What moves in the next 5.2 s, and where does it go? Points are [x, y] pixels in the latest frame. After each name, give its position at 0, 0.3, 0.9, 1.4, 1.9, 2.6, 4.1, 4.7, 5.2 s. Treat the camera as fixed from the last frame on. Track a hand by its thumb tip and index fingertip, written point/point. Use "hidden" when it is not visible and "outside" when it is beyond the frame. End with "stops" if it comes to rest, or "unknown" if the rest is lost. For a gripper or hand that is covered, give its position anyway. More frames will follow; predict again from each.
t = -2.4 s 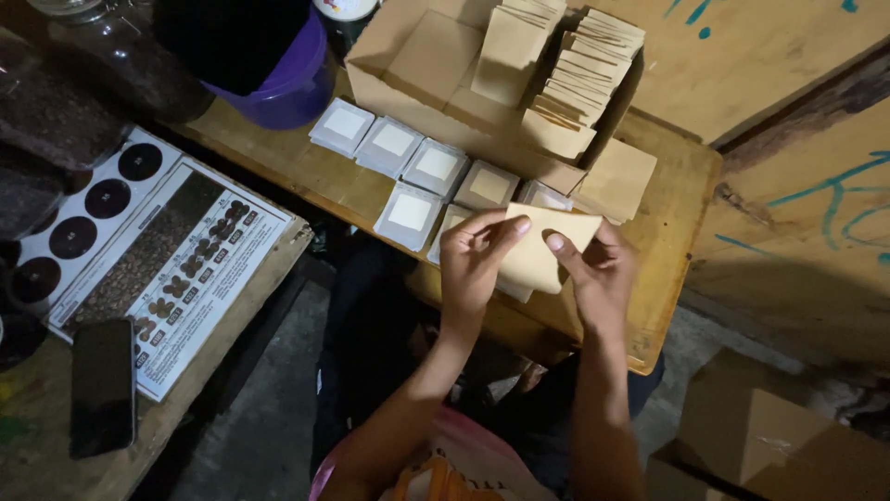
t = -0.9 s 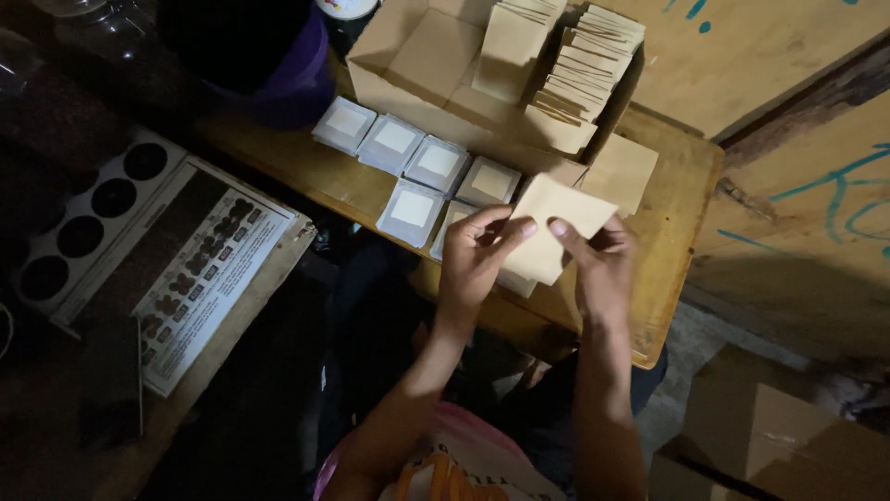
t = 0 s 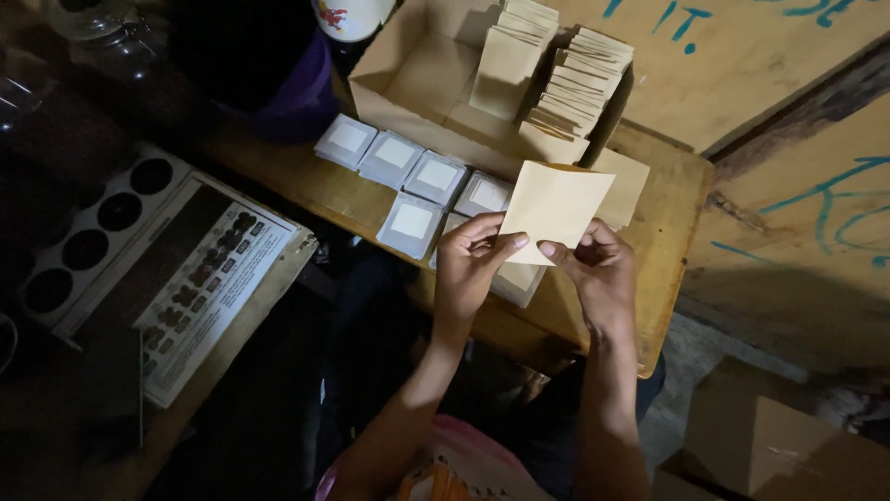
brown paper envelope: [552, 213] [551, 214] [552, 216] [551, 215] [552, 213] [553, 213] [559, 222] [542, 197] [559, 218]
left hand: [528, 238]/[520, 217] [529, 240]/[521, 218] [528, 241]/[520, 219] [525, 238]/[521, 218] [528, 242]/[520, 218] [530, 245]/[523, 226] [533, 252]/[526, 232] [496, 225]/[496, 217] [512, 246]/[503, 221]
right hand: [539, 247]/[555, 228] [539, 247]/[555, 227] [539, 248]/[555, 228] [541, 247]/[556, 226] [538, 246]/[555, 228] [540, 249]/[555, 227] [578, 232]/[577, 239] [540, 248]/[560, 223] [593, 209]/[597, 222]

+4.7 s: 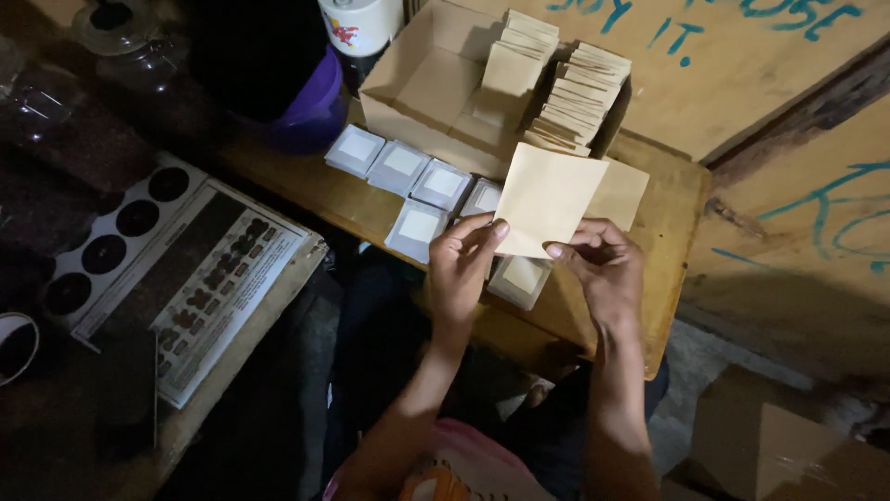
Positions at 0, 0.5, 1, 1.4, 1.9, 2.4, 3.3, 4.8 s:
brown paper envelope: [547, 200] [564, 220] [558, 220] [561, 204] [540, 106] [503, 75] [504, 86] [509, 87]
left hand: [504, 226]/[503, 220] [519, 246]/[510, 223] [511, 248]/[504, 228] [508, 233]/[500, 208] [511, 88]/[508, 76] [480, 52]/[482, 55] [476, 69]/[476, 80] [479, 29]/[488, 18]
right hand: [546, 249]/[564, 225] [596, 212]/[599, 225] [584, 209]/[594, 209] [596, 197]/[600, 206] [580, 85]/[578, 100] [549, 61]/[538, 56] [541, 79]/[547, 86] [671, 187]/[672, 193]

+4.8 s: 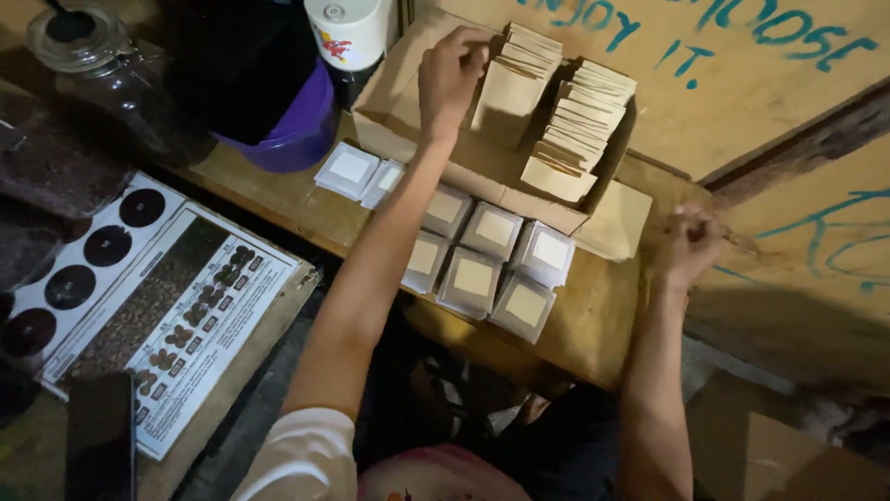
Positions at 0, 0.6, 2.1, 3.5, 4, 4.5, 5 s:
brown paper envelope: [615, 218] [626, 227] [599, 284] [605, 289] [623, 282] [609, 285] [601, 283]
left hand: [481, 50]/[490, 38] [457, 137]/[455, 123] [531, 264]/[526, 270] [527, 265]/[537, 268] [545, 258]/[549, 250] [539, 263]/[542, 255] [531, 260]/[538, 256]
right hand: [678, 214]/[680, 222] [631, 220]/[655, 221] [587, 249]/[602, 226] [592, 252]/[597, 255] [600, 240]/[604, 249] [593, 243]/[594, 243] [594, 244]/[589, 249]

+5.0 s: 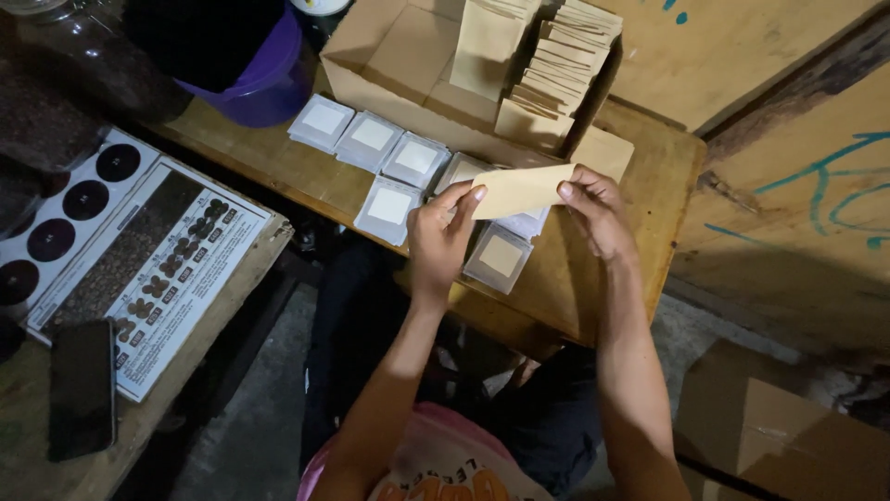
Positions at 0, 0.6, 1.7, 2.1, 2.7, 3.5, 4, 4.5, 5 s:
brown paper envelope: [521, 191] [510, 202] [510, 199] [536, 190] [490, 203] [445, 189] [445, 191] [459, 198] [459, 200]
left hand: [480, 191]/[490, 188] [466, 192]/[475, 189] [465, 188]/[462, 184] [454, 190]/[452, 178] [489, 207]/[435, 167] [446, 188]/[407, 151] [440, 188]/[413, 155] [456, 193]/[423, 164] [457, 197]/[429, 166]
right hand: [559, 183]/[556, 190] [573, 223]/[564, 197] [608, 229]/[531, 195] [625, 222]/[572, 187] [483, 296]/[500, 223] [490, 270]/[529, 266] [520, 264]/[550, 263] [504, 258]/[516, 232] [503, 258]/[512, 234]

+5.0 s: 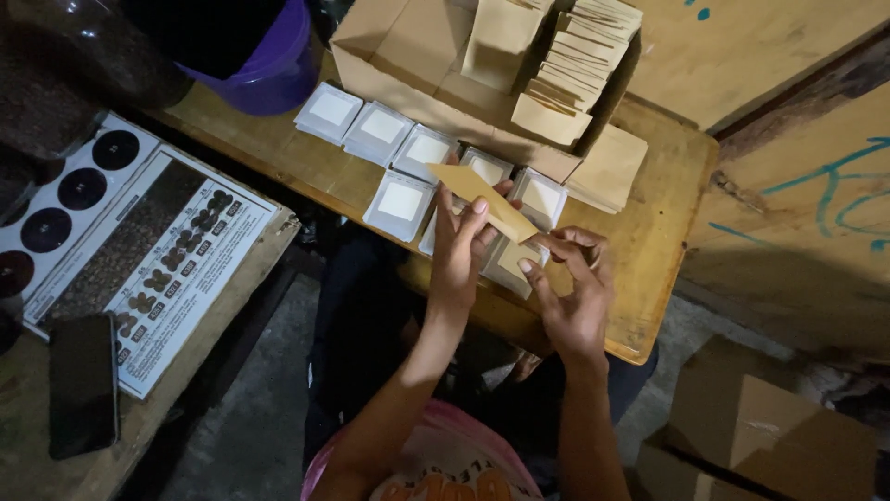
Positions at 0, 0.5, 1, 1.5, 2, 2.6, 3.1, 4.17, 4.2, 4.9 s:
brown paper envelope: [484, 200] [509, 211] [510, 211] [468, 196] [473, 197] [486, 209] [485, 209] [489, 214] [488, 214] [509, 223]
white square sachet: [516, 260] [516, 260] [516, 260] [518, 259] [525, 273] [545, 243] [550, 254] [536, 249] [536, 248] hidden
left hand: [485, 199]/[451, 163] [518, 223]/[463, 181] [530, 227]/[460, 177] [480, 200]/[419, 164] [479, 198]/[422, 167] [500, 208]/[428, 182] [505, 208]/[437, 180] [503, 218]/[440, 189] [502, 217]/[441, 189] [529, 232]/[463, 191]
right hand: [525, 261]/[536, 237] [510, 267]/[530, 236] [500, 268]/[524, 228] [506, 273]/[553, 267] [532, 287]/[553, 261] [554, 256]/[576, 245] [539, 254]/[552, 250] [535, 252]/[545, 246] [535, 251]/[544, 245] [522, 268]/[552, 218]

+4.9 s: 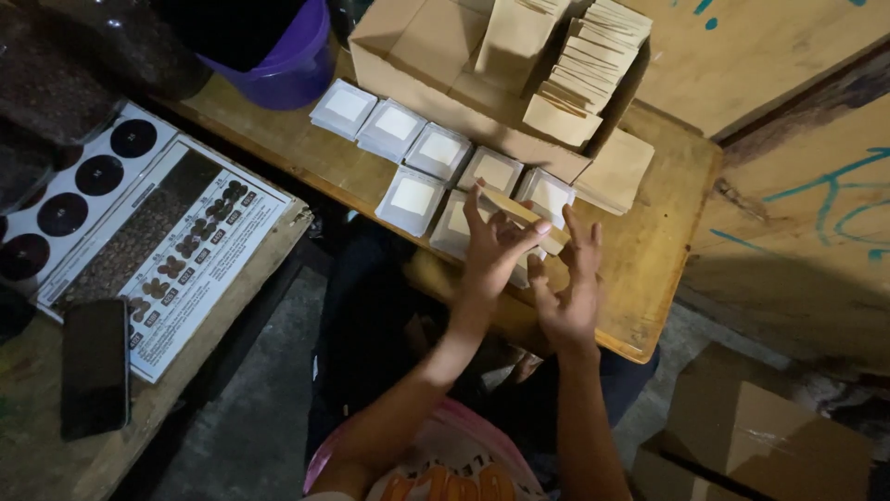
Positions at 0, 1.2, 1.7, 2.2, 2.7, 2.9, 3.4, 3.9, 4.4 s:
brown paper envelope: [523, 217] [545, 199] [531, 187] [558, 196] [564, 180] [552, 152] [548, 138] [552, 153] [546, 92]
left hand: [543, 226]/[477, 187] [542, 195]/[535, 188] [513, 145]/[526, 159] [550, 170]/[559, 175] [543, 186]/[537, 180] [525, 168]/[526, 161] [527, 182]/[513, 158] [513, 197]/[518, 164] [517, 89]/[513, 68]
right hand: [535, 261]/[566, 212] [545, 181]/[556, 188] [581, 157]/[572, 144] [582, 164]/[594, 129] [605, 147]/[616, 120] [554, 176]/[559, 146] [550, 191]/[541, 158] [584, 161]/[576, 148] [577, 84]/[591, 87]

